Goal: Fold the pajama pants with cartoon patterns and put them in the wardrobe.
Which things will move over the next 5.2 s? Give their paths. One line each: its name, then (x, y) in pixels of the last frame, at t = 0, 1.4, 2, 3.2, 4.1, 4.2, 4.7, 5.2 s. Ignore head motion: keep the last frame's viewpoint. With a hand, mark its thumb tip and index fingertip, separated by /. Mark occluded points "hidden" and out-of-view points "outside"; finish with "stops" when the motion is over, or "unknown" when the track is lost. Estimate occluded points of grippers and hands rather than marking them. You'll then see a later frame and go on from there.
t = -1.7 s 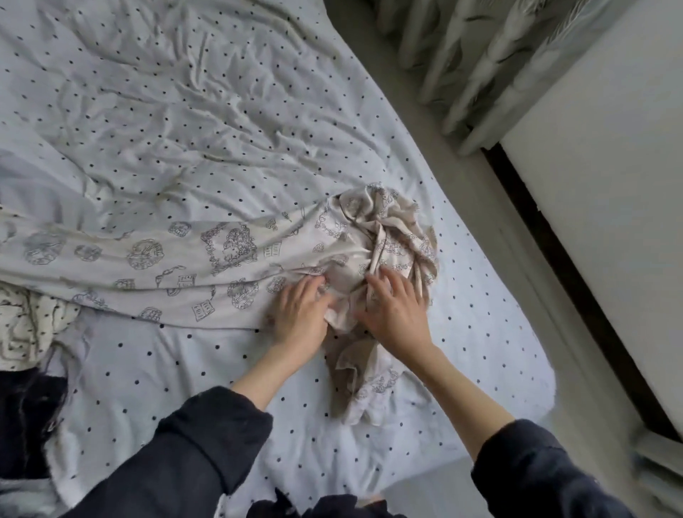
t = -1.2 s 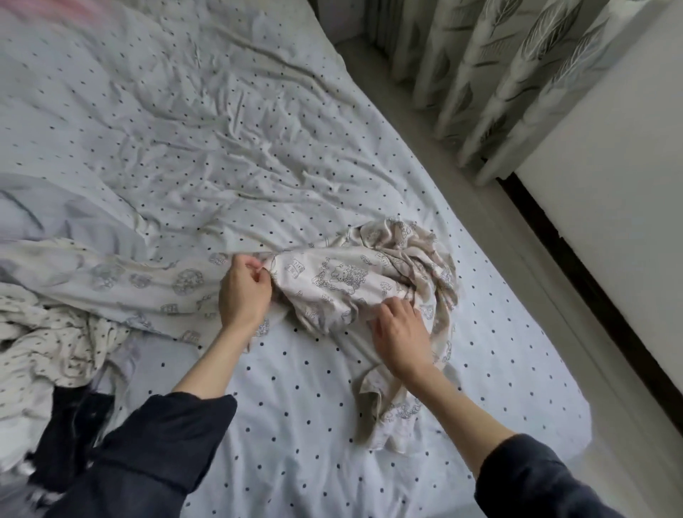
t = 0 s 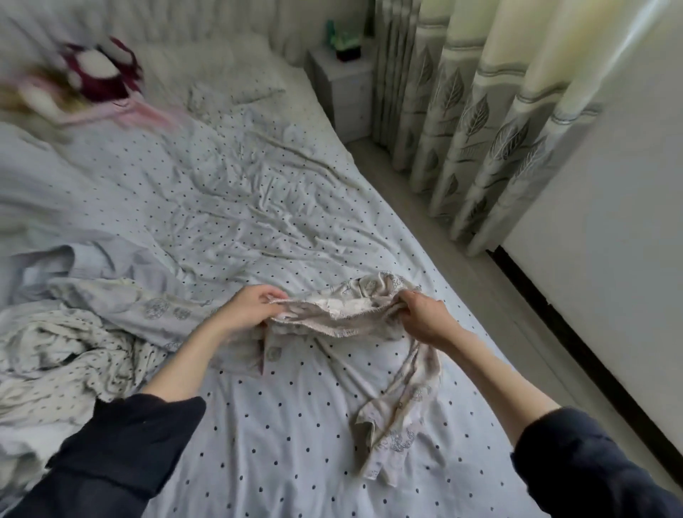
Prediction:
cartoon-patterned pajama pants: (336, 318) (276, 222) (622, 98) (162, 454) (109, 423) (134, 419) (199, 392) (233, 378)
left hand: (284, 306)/(291, 300) outside outside outside outside outside (38, 403)/(47, 384) (262, 324)/(272, 303)
right hand: (401, 310)/(393, 299) outside unknown

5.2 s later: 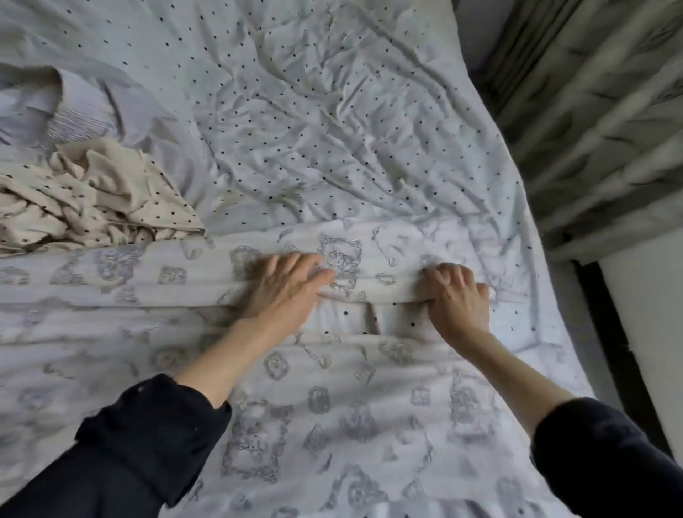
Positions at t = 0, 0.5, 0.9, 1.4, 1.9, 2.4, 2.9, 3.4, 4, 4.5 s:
cartoon-patterned pajama pants: (256, 352) (274, 252) (245, 258) (253, 264) (272, 301) (294, 320) (292, 348) (295, 352) (295, 344) (295, 344)
left hand: (313, 289)/(334, 263) (294, 154)/(302, 144) (386, 226)/(371, 217) (402, 240)/(393, 229) (410, 267)/(430, 249) (441, 321)/(463, 290) (453, 509)/(467, 429) (444, 489)/(494, 451) outside/(246, 451) outside/(30, 471)
right hand: (437, 298)/(430, 266) (458, 145)/(455, 136) (437, 196)/(441, 211) (442, 189)/(448, 197) (528, 223)/(523, 214) (553, 288)/(543, 286) (564, 417)/(566, 433) (586, 426)/(600, 404) (326, 483)/(341, 431) outside/(135, 453)

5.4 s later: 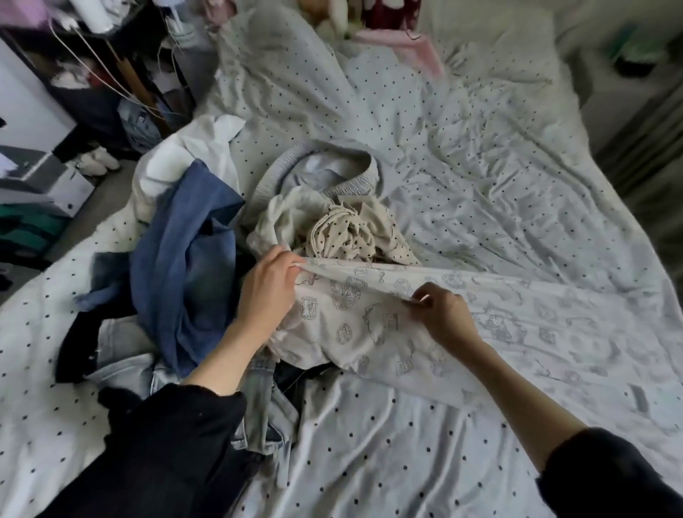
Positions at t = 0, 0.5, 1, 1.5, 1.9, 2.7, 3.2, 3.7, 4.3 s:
cartoon-patterned pajama pants: (480, 326) (478, 323) (457, 326) (470, 338) (493, 338) (509, 327) (485, 326) (462, 318) (462, 318)
left hand: (296, 266)/(299, 263) (297, 260)/(304, 249) (431, 359)/(456, 347) (538, 420)/(577, 410) (575, 381)/(593, 376) (547, 267)/(542, 266) (497, 280)/(488, 279) (459, 276)/(462, 255) (454, 327)/(441, 308)
right hand: (405, 298)/(412, 299) (398, 275)/(402, 274) (542, 408)/(550, 385) (621, 482)/(645, 428) outside (668, 292)/(667, 300) (564, 299)/(558, 281) (592, 319)/(590, 304) (495, 342)/(492, 312)

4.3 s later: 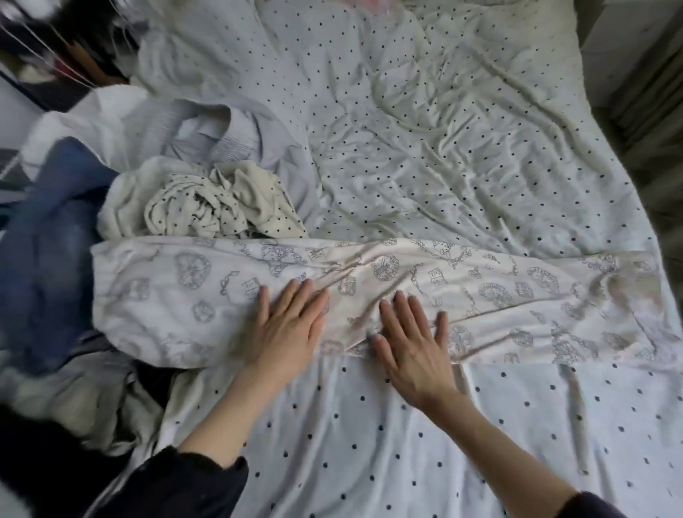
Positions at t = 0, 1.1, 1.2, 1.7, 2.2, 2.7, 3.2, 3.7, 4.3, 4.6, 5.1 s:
cartoon-patterned pajama pants: (368, 299) (314, 301) (311, 296) (413, 296) (402, 302) (434, 290) (465, 301) (441, 304) (478, 322) (465, 320) (410, 312)
left hand: (323, 316)/(323, 293) (106, 306)/(111, 302) (106, 294)/(109, 296) (271, 286)/(275, 272) (246, 300)/(248, 295) (423, 260)/(426, 241) (388, 292)/(374, 281) (360, 302)/(356, 268) (479, 303)/(472, 271) (437, 322)/(424, 314) (394, 298)/(392, 270)
right hand: (376, 333)/(383, 295) (174, 297)/(171, 258) (187, 291)/(190, 255) (358, 297)/(366, 284) (295, 304)/(300, 268) (469, 272)/(450, 263) (443, 299)/(445, 274) (408, 321)/(410, 287) (555, 315)/(533, 307) (518, 333)/(517, 305) (445, 350)/(433, 326)

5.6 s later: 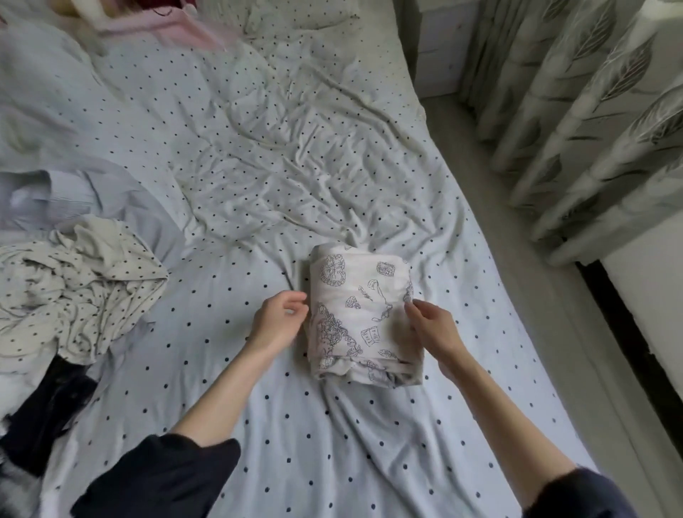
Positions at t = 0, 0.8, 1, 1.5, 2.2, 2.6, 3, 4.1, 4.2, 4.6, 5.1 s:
cartoon-patterned pajama pants: (363, 315) (372, 330) (410, 372) hidden hidden hidden hidden hidden hidden hidden hidden
left hand: (304, 306)/(308, 297) (332, 308)/(334, 297) (355, 333)/(360, 322) unknown
right hand: (404, 304)/(405, 319) (413, 330)/(423, 327) (468, 373)/(475, 364) unknown

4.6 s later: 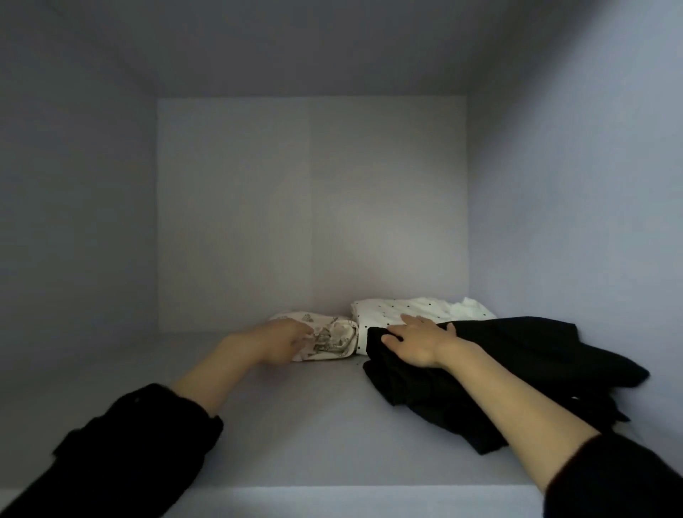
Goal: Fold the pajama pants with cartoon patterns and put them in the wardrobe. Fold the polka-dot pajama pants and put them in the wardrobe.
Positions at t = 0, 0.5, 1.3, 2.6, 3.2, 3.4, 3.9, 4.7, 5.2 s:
cartoon-patterned pajama pants: (315, 336) (307, 355) hidden hidden hidden hidden hidden hidden hidden
left hand: (309, 335)/(314, 325) (102, 444)/(140, 395) unknown
right hand: (381, 335)/(385, 323) (258, 407)/(256, 368) unknown

